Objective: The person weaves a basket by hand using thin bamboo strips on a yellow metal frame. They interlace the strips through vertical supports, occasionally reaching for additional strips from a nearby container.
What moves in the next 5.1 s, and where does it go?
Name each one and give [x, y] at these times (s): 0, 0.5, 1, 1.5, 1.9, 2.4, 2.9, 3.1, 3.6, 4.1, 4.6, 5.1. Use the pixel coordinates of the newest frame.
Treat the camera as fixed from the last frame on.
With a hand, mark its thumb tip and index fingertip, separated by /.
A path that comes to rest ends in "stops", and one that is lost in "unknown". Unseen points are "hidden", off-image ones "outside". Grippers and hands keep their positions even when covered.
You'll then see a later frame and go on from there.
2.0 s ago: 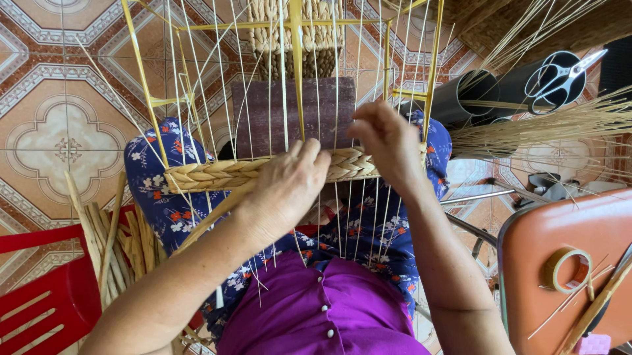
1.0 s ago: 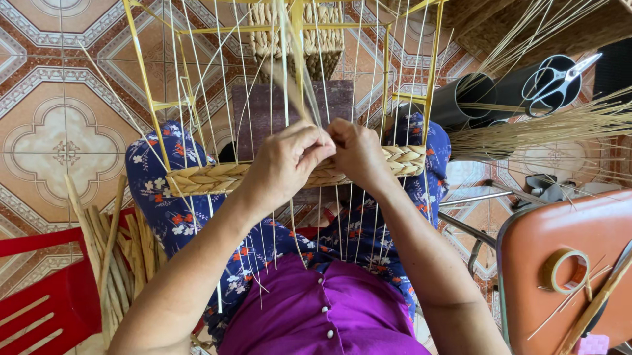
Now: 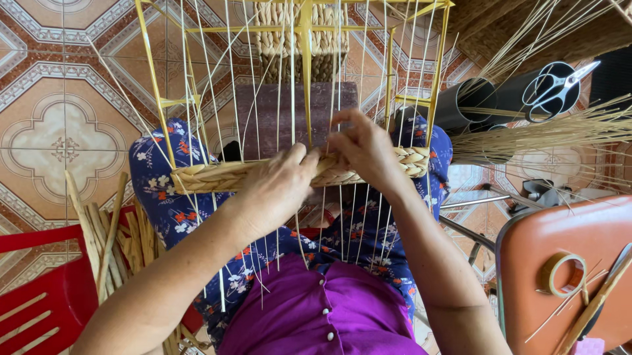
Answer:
long dried weaving strip: [224, 191] [147, 196] [191, 208] [209, 68] [312, 48] [320, 91] [189, 185] [149, 180] [131, 196] [141, 203] [124, 203] [129, 205]
short dried weaving strip: [243, 125] [212, 142] [245, 137] [220, 151] [233, 162] [249, 175] [264, 187] [264, 187] [264, 187] [264, 187] hidden hidden
left hand: [312, 187]/[315, 151] [289, 143]/[286, 145] [295, 156]/[296, 160] [327, 161]/[316, 153] [301, 124]/[296, 92] [295, 139]/[292, 121] [227, 180]/[233, 181] [100, 173]/[122, 157] [197, 200]/[177, 174] [188, 231]/[190, 222] [275, 167]/[273, 160] [282, 187]/[283, 162]
right hand: [335, 135]/[334, 128] [316, 156]/[317, 149] [316, 154]/[321, 157] [328, 147]/[324, 136] [320, 136]/[325, 133] [322, 142]/[319, 137] [445, 148]/[449, 135] [436, 145]/[433, 127] [434, 149]/[430, 130] [444, 149]/[447, 131] [316, 162]/[307, 142] [316, 160]/[307, 141]

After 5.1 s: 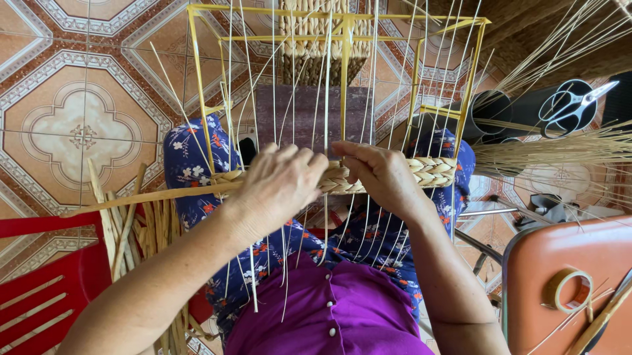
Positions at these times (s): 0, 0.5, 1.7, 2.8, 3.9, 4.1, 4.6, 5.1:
long dried weaving strip: [163, 195] [172, 187] [156, 244] [266, 64] [134, 197] [134, 176] [124, 201] [142, 230]
left hand: [308, 187]/[311, 162] [321, 168]/[315, 152] [279, 176]/[273, 151] [298, 144]/[305, 142] [268, 169]/[269, 167] [276, 154]/[258, 145] [290, 146]/[286, 145] [262, 169]/[248, 173]
right hand: [346, 163]/[337, 143] [329, 164]/[328, 155] [324, 150]/[327, 143] [321, 147]/[320, 140] [307, 145]/[304, 137] [289, 160]/[289, 156] [294, 149]/[297, 145] [291, 150]/[294, 145]

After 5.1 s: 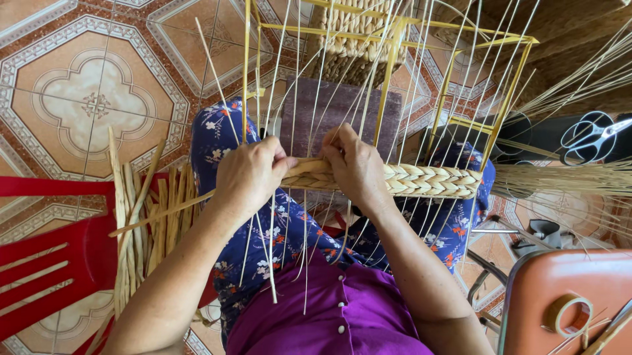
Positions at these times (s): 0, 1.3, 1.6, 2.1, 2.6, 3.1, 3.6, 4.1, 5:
partly woven basket on yellow metal frame: [375, 120] [361, 122] [362, 125] [372, 122] stops
long dried weaving strip: [183, 206] [161, 206] [161, 206] [161, 206] [165, 200] [170, 215] [158, 217] [149, 143] [151, 114]
long dried weaving strip: hidden [57, 189] [97, 225] [167, 182] [169, 182] [149, 185] [136, 210] [94, 237] [102, 239]
left hand: [295, 162]/[280, 164] [51, 151]/[66, 147] [240, 189]/[238, 183] [314, 160]/[313, 149] [318, 163]/[317, 158] [321, 169]/[312, 162] [302, 190]/[305, 155] [278, 153]/[273, 151] [284, 128]/[268, 126]
right hand: [326, 147]/[330, 143] [371, 174]/[363, 162] [344, 193]/[350, 154] [342, 152]/[338, 134] [340, 173]/[344, 170] [336, 186]/[337, 183] [322, 137]/[327, 137] [304, 160]/[304, 149] [312, 155]/[311, 150]

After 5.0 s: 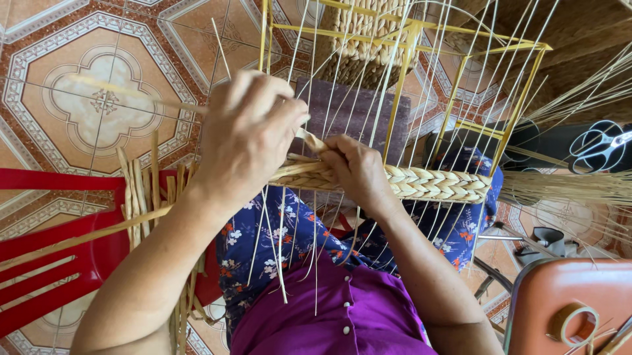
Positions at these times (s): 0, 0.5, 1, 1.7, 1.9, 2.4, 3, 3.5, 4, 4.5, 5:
long dried weaving strip: [178, 105] [357, 107] [205, 108] [188, 155] [173, 146] [175, 189] [151, 212] [137, 141] [261, 66] [186, 81] [240, 166]
long dried weaving strip: [118, 227] [129, 232] [128, 259] [140, 180] [135, 105] [338, 54] [115, 171] [100, 184] [109, 195] [107, 230] [84, 277]
left hand: [305, 124]/[289, 121] [324, 125]/[321, 134] [282, 151]/[280, 126] [284, 149]/[288, 145] [295, 147]/[285, 137] [312, 117]/[312, 131] [257, 156]/[250, 145] [254, 154]/[249, 148] [285, 137]/[286, 143] [267, 138]/[270, 111] [225, 167]/[222, 155]
right hand: [326, 153]/[326, 148] [342, 144]/[339, 140] [324, 150]/[323, 143] [310, 158]/[310, 143] [305, 150]/[305, 144] [325, 140]/[325, 136] [305, 140]/[306, 138] [288, 159]/[285, 140] [300, 142]/[301, 138] [284, 145]/[286, 147] [285, 144]/[286, 141]

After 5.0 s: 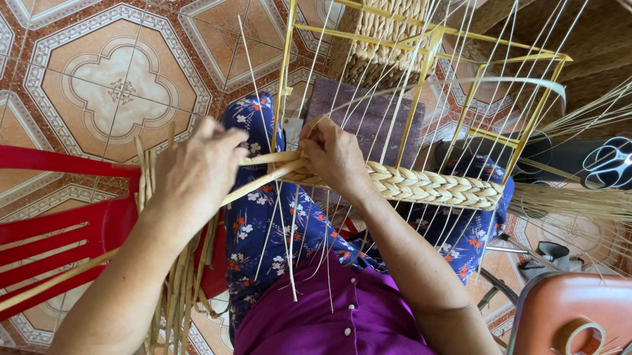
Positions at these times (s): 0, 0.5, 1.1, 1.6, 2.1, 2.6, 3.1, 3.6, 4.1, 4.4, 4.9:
long dried weaving strip: [262, 159] [223, 150] [172, 137] [259, 163] [145, 139] [287, 81] [282, 91] [188, 132] [190, 109] [280, 121] [262, 147]
long dried weaving strip: [104, 257] [102, 115] [313, 49] [106, 220] [79, 183] [118, 245] [239, 191] [138, 272] [126, 278] [139, 268] [98, 173]
left hand: [246, 159]/[244, 147] [262, 149]/[255, 139] [302, 126]/[305, 127] [243, 163]/[229, 165] [241, 155]/[236, 156] [251, 131]/[259, 123] [256, 127]/[265, 127] [210, 138]/[209, 131] [214, 112]/[223, 105] [257, 198]/[257, 196] [266, 159]/[260, 153]
right hand: [305, 141]/[307, 138] [284, 158]/[286, 144] [309, 136]/[307, 131] [294, 137]/[296, 135] [275, 151]/[272, 140] [290, 132]/[297, 119] [276, 134]/[274, 136] [268, 124]/[265, 121] [265, 139]/[257, 125] [265, 148]/[262, 142] [265, 153]/[258, 150]

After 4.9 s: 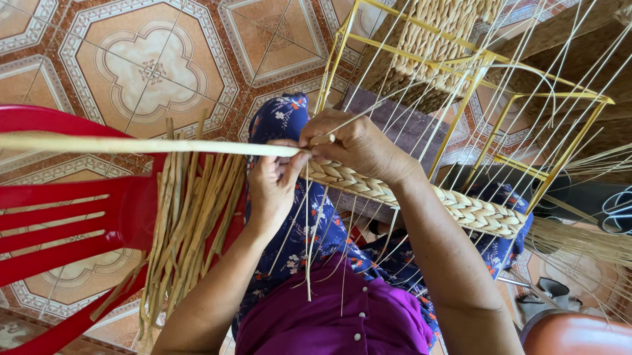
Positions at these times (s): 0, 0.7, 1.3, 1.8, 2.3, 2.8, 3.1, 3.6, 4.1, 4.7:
long dried weaving strip: [307, 144] [278, 174] [360, 95] [366, 153] [361, 158] [356, 162] [373, 151] [344, 105] [353, 155] [349, 157]
long dried weaving strip: [148, 145] [149, 142] [160, 114] [322, 66] [321, 92] [341, 119] [352, 160] [361, 250] [367, 243] [371, 239]
left hand: [305, 156]/[300, 149] [302, 150]/[300, 143] [299, 142]/[297, 140] [308, 138]/[311, 127] [312, 142]/[327, 145] [315, 150]/[325, 139] [317, 143]/[322, 139] [319, 133]/[322, 135] [332, 140]/[340, 141] [299, 163]/[294, 162]
right hand: [309, 150]/[303, 146] [306, 148]/[297, 140] [327, 127]/[324, 122] [339, 148]/[329, 133] [336, 133]/[337, 110] [359, 166]/[360, 157] [369, 214]/[356, 202] [347, 144]/[347, 120] [370, 165]/[378, 150] [369, 164]/[376, 163]

